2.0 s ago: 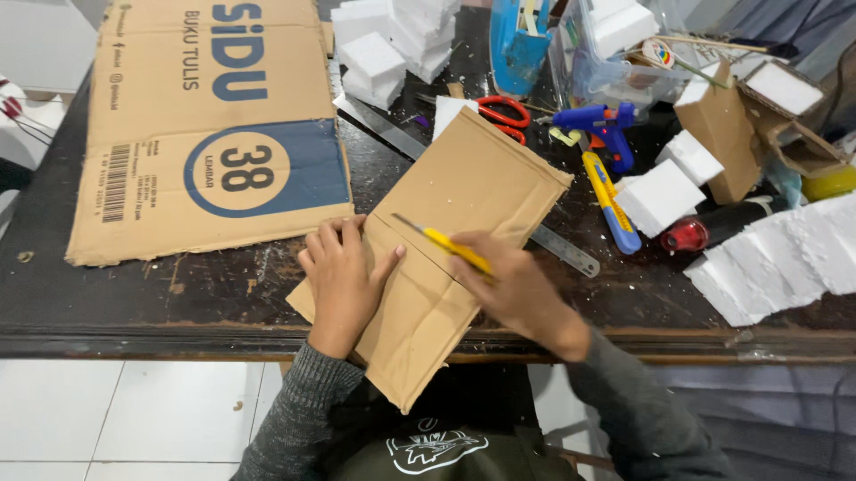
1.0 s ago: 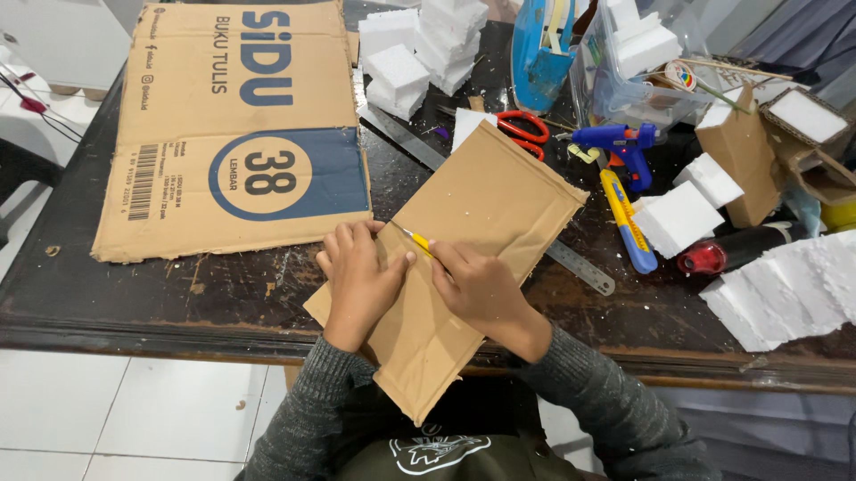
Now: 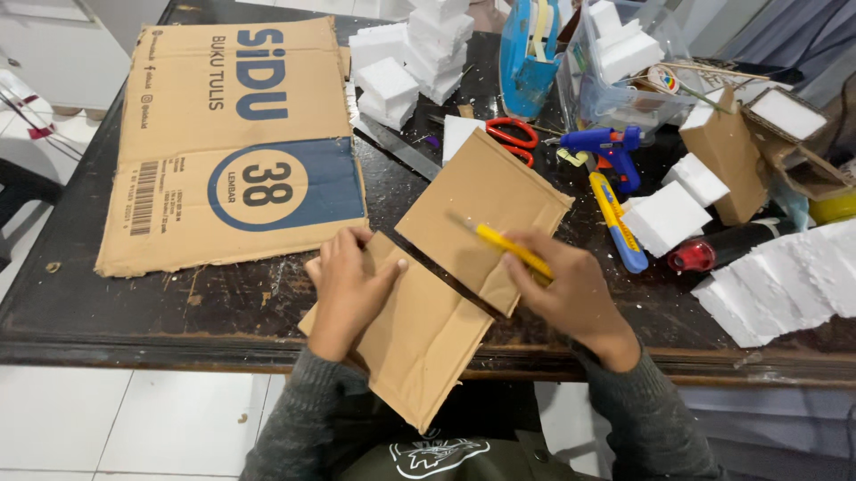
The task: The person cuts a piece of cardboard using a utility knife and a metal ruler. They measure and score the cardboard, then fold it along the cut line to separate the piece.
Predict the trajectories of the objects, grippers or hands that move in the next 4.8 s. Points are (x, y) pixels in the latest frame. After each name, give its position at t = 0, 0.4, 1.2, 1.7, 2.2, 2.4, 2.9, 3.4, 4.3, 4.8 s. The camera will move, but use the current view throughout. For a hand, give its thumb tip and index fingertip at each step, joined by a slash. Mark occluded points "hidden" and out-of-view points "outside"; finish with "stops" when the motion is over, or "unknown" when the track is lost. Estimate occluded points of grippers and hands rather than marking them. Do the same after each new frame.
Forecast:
square cardboard piece: (484, 218) (484, 218) (484, 218) (484, 218) (469, 202) (428, 187) (456, 233) (478, 189) (475, 247) (464, 251)
rectangular cardboard offcut: (404, 331) (417, 275) (691, 8) (671, 31) (679, 20) stops
yellow utility knife: (508, 247) (461, 221) (472, 232) (472, 232) (470, 217) (541, 169) (576, 151) stops
left hand: (403, 268)/(371, 243) (382, 197)/(371, 189) (459, 165)/(451, 154) (460, 177)/(445, 163) (429, 177)/(427, 163) (379, 157)/(382, 145) (428, 181)/(438, 161) (388, 117)/(383, 92) (423, 199)/(432, 188) (457, 175)/(469, 107)
right hand: (507, 263)/(503, 241) (499, 200)/(477, 217) (707, 47)/(703, 47) (711, 56)/(723, 81) (471, 237)/(476, 221) (534, 196)/(541, 187) (520, 193)/(514, 179) (548, 174)/(538, 183) (526, 196)/(535, 203) (542, 252)/(530, 227)

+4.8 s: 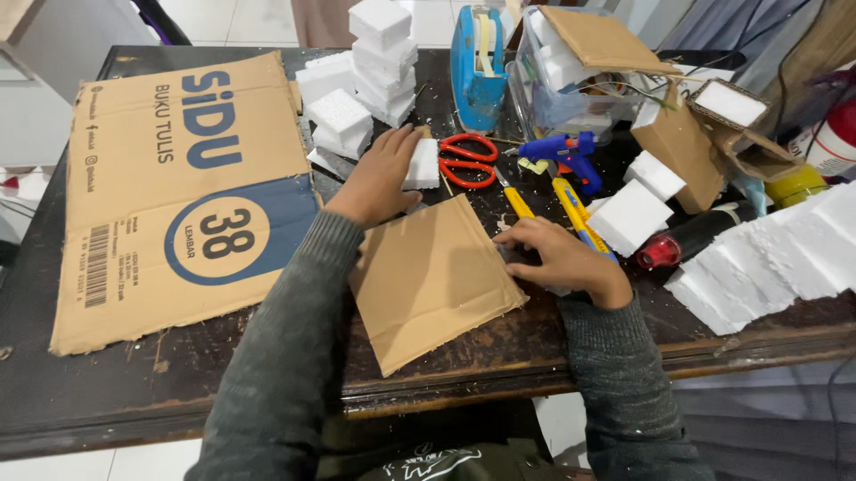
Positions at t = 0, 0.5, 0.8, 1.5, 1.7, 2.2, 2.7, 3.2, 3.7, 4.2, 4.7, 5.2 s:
square cardboard piece: (431, 283) (431, 283) (431, 283) (446, 283) (447, 275) (442, 274) (438, 276) (437, 260) (430, 246) stops
long metal ruler: (334, 164) (334, 164) (369, 195) (409, 217) (447, 210) (485, 151) (363, 252) (460, 229) (404, 218) (396, 195) (410, 203) (403, 196)
small white foam block: (421, 163) (366, 241) (358, 246) (358, 269) (356, 267) (358, 267) (378, 268) (375, 264) stops
left hand: (417, 200)/(420, 132) (319, 273)/(395, 226) (359, 303)/(356, 203) (372, 300)/(347, 235) (371, 298)/(343, 235) (374, 294)/(343, 236) (395, 296)/(348, 235) (393, 298)/(350, 235) (349, 252)/(326, 228) (358, 257)/(343, 234) (321, 266)/(337, 251) (356, 280)/(352, 254)
right hand: (510, 269)/(496, 244) (509, 273)/(499, 241) (508, 274)/(510, 244) (544, 208)/(534, 205) (556, 204)/(546, 195) (608, 162)/(591, 160) (518, 295)/(520, 262) (499, 273)/(510, 247) (525, 277)/(529, 249) (548, 292)/(540, 284) (539, 291)/(528, 286) (536, 288)/(526, 285)

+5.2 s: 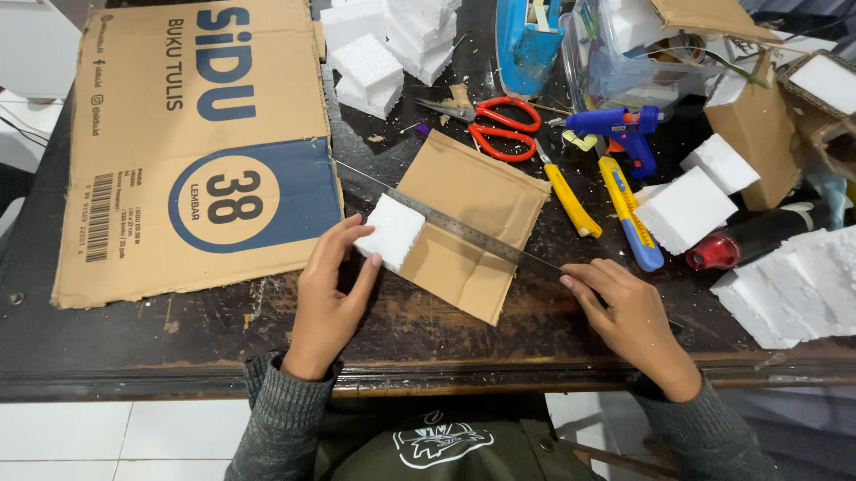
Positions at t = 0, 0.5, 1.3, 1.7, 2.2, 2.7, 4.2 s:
yellow utility knife: (568, 198) (568, 198) (568, 198) (568, 198) (568, 198) (568, 198) (558, 183)
long metal ruler: (488, 243) (488, 242) (493, 249) (486, 254) (497, 268) stops
small white foam block: (391, 232) (392, 231) (335, 207) (200, 206) stops
left hand: (375, 256)/(372, 227) (377, 252)/(375, 231) (350, 250)/(311, 216) (323, 244)/(364, 193) (357, 227)/(378, 212) (365, 225)/(378, 217) (420, 278)/(425, 241)
right hand: (569, 279)/(558, 274) (575, 283)/(551, 261) (572, 289)/(549, 264) (580, 294)/(538, 271) (570, 305)/(531, 286) (560, 317)/(535, 291) (551, 230)/(553, 201)

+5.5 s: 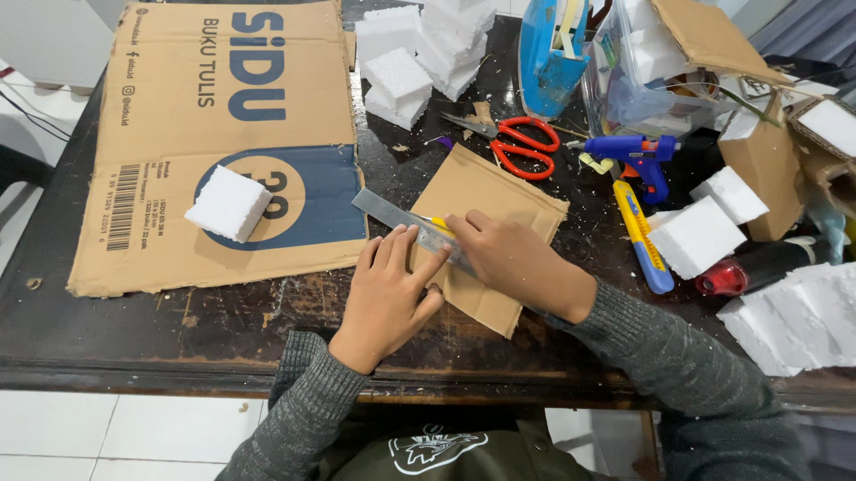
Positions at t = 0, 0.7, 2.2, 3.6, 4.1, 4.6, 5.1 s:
yellow utility knife: (441, 224) (478, 241) (627, 247) stops
long metal ruler: (461, 259) (470, 261) (492, 274) (555, 243) (540, 252) stops
small white foam block: (229, 203) (229, 203) (234, 203) (450, 198) stops
left hand: (435, 286)/(449, 248) (437, 283)/(447, 249) (263, 235)/(199, 201) (482, 218)/(423, 183) (482, 216)/(415, 183) stops
right hand: (468, 243)/(452, 230) (516, 268)/(484, 246) (534, 333)/(528, 280) (611, 284)/(591, 260) (599, 277)/(580, 262) (575, 274)/(562, 248) (570, 277)/(557, 248)

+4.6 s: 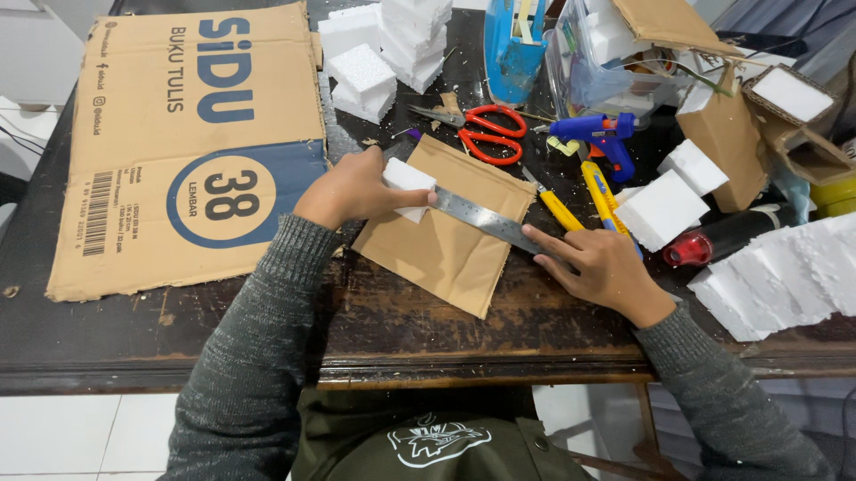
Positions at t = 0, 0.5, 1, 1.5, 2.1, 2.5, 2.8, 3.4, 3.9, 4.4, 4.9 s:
yellow utility knife: (558, 210) (558, 210) (558, 210) (558, 210) (558, 210) (558, 210) (548, 198) (489, 182) (415, 195) stops
long metal ruler: (506, 228) (506, 229) (507, 231) (506, 231) (504, 230) (502, 230) (503, 229) (507, 228) (408, 181) stops
small white foam block: (409, 187) (410, 187) (409, 186) (409, 186) (254, 145) (267, 111) stops
left hand: (438, 199)/(380, 174) (439, 200)/(382, 176) (436, 200)/(382, 173) (435, 197)/(383, 173) (291, 170)/(221, 93) (413, 239)/(394, 163) (388, 219)/(396, 163) (380, 223)/(386, 165) (373, 211)/(383, 166) (378, 213)/(385, 165) (389, 208)/(389, 163)
right hand: (541, 253)/(527, 229) (538, 257)/(523, 229) (538, 259)/(523, 234) (537, 259)/(520, 235) (539, 258)/(522, 233) (538, 263)/(524, 236) (532, 249)/(526, 235) (499, 194)/(485, 178) (437, 207)/(427, 194) (444, 212)/(432, 196) (447, 216)/(437, 205)

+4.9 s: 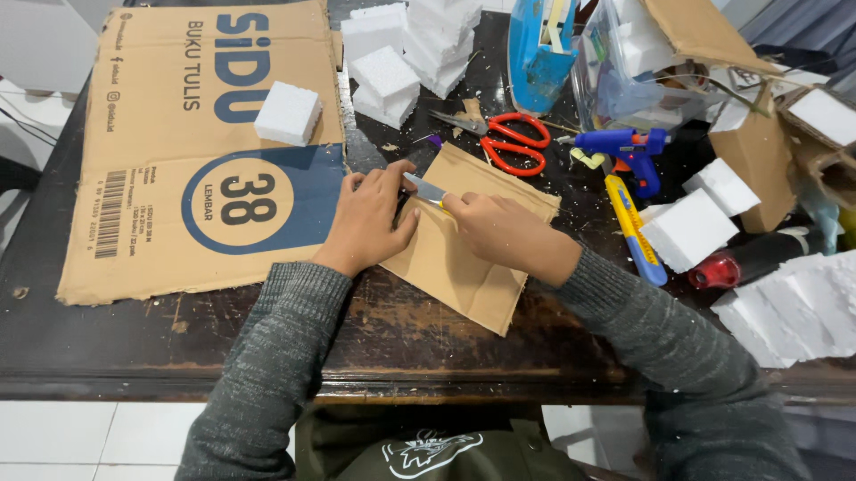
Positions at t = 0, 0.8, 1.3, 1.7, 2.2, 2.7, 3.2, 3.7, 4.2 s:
yellow utility knife: (447, 206) (507, 236) (514, 240) (518, 241) (546, 256) (634, 249) (593, 225) stops
long metal ruler: (432, 192) (487, 221) (495, 226) (498, 228) (521, 242) (544, 254) (525, 243) (537, 221) (575, 226)
small white foam block: (288, 114) (288, 114) (288, 114) (288, 114) (288, 114) (288, 114) (288, 114) (338, 124) (449, 180)
left hand: (412, 218)/(413, 172) (415, 215)/(430, 202) (455, 228)/(434, 206) (457, 229)/(454, 207) (458, 230)/(452, 208) (458, 224)/(457, 205) (455, 231)/(454, 206) (364, 159)/(308, 116) (477, 203)/(420, 161)
right hand: (469, 226)/(459, 214) (526, 251)/(505, 233) (533, 254)/(513, 239) (538, 253)/(516, 243) (569, 274)/(543, 256) (642, 274)/(620, 240) (555, 278)/(550, 243) (577, 273)/(576, 236) (601, 258)/(585, 241)

